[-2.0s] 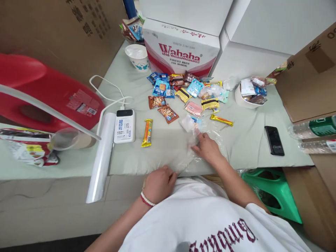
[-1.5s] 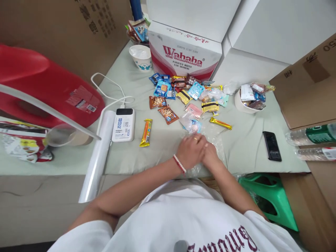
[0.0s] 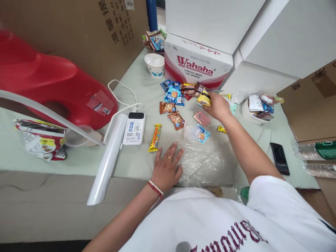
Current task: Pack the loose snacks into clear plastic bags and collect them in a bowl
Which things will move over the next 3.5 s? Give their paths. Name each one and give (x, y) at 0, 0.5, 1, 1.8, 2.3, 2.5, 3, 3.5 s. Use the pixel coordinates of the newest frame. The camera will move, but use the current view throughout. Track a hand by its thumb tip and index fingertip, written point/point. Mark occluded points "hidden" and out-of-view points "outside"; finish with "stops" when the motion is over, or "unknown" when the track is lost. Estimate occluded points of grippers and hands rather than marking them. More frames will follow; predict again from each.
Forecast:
clear plastic wrap sheet: (205, 165) (202, 168) (205, 158) (207, 150) (206, 149) (201, 147) (207, 150) (206, 150)
yellow snack packet with dark stripe: (205, 99) (198, 157) (200, 157) (201, 152) (200, 151) (198, 149) (201, 149) (205, 150)
yellow snack packet with dark stripe: (203, 102) (199, 160) (199, 161) (199, 155) (198, 154) (196, 152) hidden hidden
left hand: (179, 164)/(184, 150) (172, 178)/(187, 167) (181, 155)/(179, 161) (191, 146)/(186, 136) (191, 142)/(184, 135) (186, 139)/(183, 142) (193, 145)/(198, 146) (200, 151)/(197, 145)
right hand: (204, 109)/(205, 99) (207, 174)/(199, 150) (220, 163)/(218, 166) (197, 131)/(199, 134) (196, 131)/(198, 134) (194, 134)/(194, 138) (197, 160)/(189, 153) (208, 153)/(204, 149)

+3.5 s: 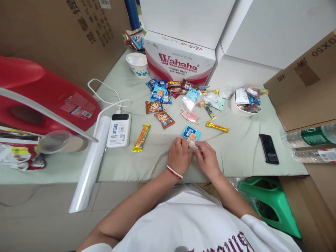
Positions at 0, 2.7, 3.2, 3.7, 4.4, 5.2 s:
clear plastic wrap sheet: (192, 146) (254, 94) stops
yellow snack packet with dark stripe: (192, 146) (253, 95) stops
white paper cup with teal pattern: (138, 64) (138, 64) (138, 64) (138, 64) (137, 65) (148, 131)
clear plastic wrap sheet: (188, 104) (188, 104) (188, 104) (188, 104) (188, 104) (203, 100)
crumpled whitish plastic wrap: (137, 59) (137, 59) (137, 59) (137, 59) (136, 60) (145, 130)
left hand: (188, 147)/(186, 143) (168, 161)/(173, 157) (168, 161)/(173, 156) (158, 160)/(161, 156) (141, 66)/(141, 69) (142, 146)/(147, 145)

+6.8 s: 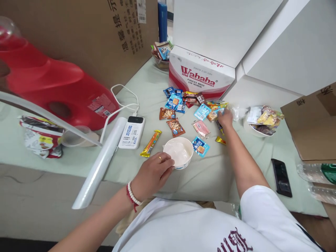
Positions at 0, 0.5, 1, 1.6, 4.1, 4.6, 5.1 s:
white paper cup with teal pattern: (178, 153) (187, 150) (184, 153) (188, 154) (290, 115) stops
clear plastic bowl: (162, 58) (162, 58) (162, 58) (162, 58) (174, 100) (223, 108) (293, 146)
bunch of assorted snack packets: (162, 50) (162, 50) (162, 50) (162, 50) (170, 93) (187, 97) (186, 103)
clear plastic wrap sheet: (235, 115) (230, 116) (232, 123) stops
crumpled whitish plastic wrap: (178, 153) (187, 149) (211, 126) (230, 108) (234, 107) stops
left hand: (171, 165)/(174, 166) (175, 162)/(182, 163) (171, 162)/(181, 154) (175, 165)/(185, 161) (170, 105)/(169, 103) (214, 113)/(209, 117) (208, 164)/(213, 162)
right hand: (218, 111)/(222, 109) (225, 112)/(222, 110) (185, 159)/(180, 150) (232, 111)/(249, 101) unknown

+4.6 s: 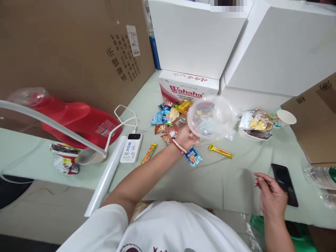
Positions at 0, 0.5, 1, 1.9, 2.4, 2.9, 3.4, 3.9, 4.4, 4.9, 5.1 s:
clear plastic wrap sheet: (260, 122) (260, 122) (260, 122) (276, 128) (293, 118) stops
yellow snack packet with dark stripe: (259, 124) (259, 124) (259, 124) (276, 131) (295, 121) stops
white bowl of wrapped snacks: (255, 127) (255, 127) (255, 127) (266, 130) (279, 121) stops
clear plastic bowl: (209, 119) (292, 149) (248, 156) (247, 162) (247, 162) (247, 162) (250, 133) (245, 132) stops
light blue cracker packet: (193, 157) (193, 157) (185, 134) (186, 140) stops
clear plastic wrap sheet: (225, 130) (225, 130) (225, 130) (225, 130) (225, 130) (225, 130) (225, 130) (222, 126) (196, 156) (185, 161) (189, 158)
left hand: (199, 125)/(195, 129) (199, 173)/(205, 171) (188, 153)/(191, 147) (185, 161)/(189, 158) (185, 161)/(189, 158) (185, 158)/(188, 155) (175, 160)/(179, 159) (167, 168)/(170, 167) (192, 148)/(188, 148) (171, 155)/(171, 154) (185, 163)/(183, 155)
right hand: (261, 177)/(259, 172) (285, 169)/(283, 168) (250, 180)/(246, 174) (261, 140)/(265, 143) (280, 133)/(284, 134) (283, 137)/(282, 135) (258, 151)/(250, 143) (221, 128)/(217, 128) (201, 181)/(197, 179) (193, 150)/(195, 151) (189, 153)/(191, 155)

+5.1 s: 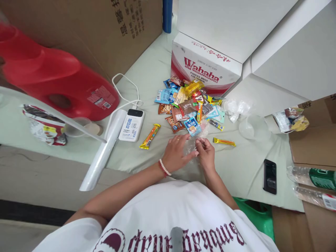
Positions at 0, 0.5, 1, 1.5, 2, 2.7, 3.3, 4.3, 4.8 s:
brown snack packet: (186, 110) (186, 110) (186, 110) (186, 110) (186, 110) (186, 110) (186, 110) (183, 152) (189, 158)
clear plastic wrap sheet: (195, 146) (188, 156) (203, 153) (198, 151) (196, 150) (195, 156) (194, 160) (193, 162) (190, 165)
left hand: (192, 150)/(189, 142) (163, 139)/(162, 142) (194, 147)/(191, 146) (186, 152)/(182, 150) (184, 136)/(183, 140) (175, 135)/(171, 128) (173, 156)/(178, 143) (174, 166)/(177, 145) (169, 161)/(173, 148)
right hand: (197, 140)/(196, 142) (216, 148)/(214, 153) stops

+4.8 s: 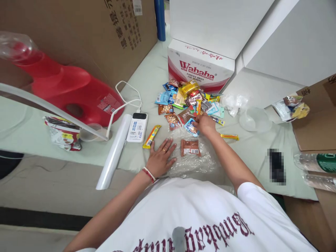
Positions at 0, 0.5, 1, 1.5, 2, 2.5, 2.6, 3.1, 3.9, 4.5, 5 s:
light blue cracker packet: (192, 127) (190, 130) (218, 120) (189, 148) (189, 148) (193, 152) (193, 153) (195, 152) (195, 147) (195, 146) (191, 151)
brown snack packet: (190, 148) (190, 148) (190, 148) (190, 148) (190, 148) (184, 148) (184, 150) (185, 149) stops
clear plastic wrap sheet: (195, 161) (193, 162) (195, 158) (191, 159) (191, 148) (190, 147) (190, 147) (195, 148) (197, 146) (195, 141) (188, 147)
left hand: (175, 159)/(177, 145) (173, 156)/(176, 144) (175, 158)/(176, 144) (171, 180)/(178, 175) (173, 154)/(173, 156) (170, 150)/(172, 153) (172, 148)/(173, 150) (180, 136)/(177, 142) (177, 131)/(176, 133) (182, 137)/(175, 126) (177, 138)/(177, 135)
right hand: (193, 123)/(196, 122) (191, 130)/(192, 122) (214, 123)/(212, 121) (200, 177)/(198, 161) (205, 156)/(201, 151) (194, 155)/(187, 147) (196, 152)/(190, 146) (195, 133)/(194, 133) (210, 146)/(212, 146) (195, 132)/(193, 132) (194, 155)/(185, 149)

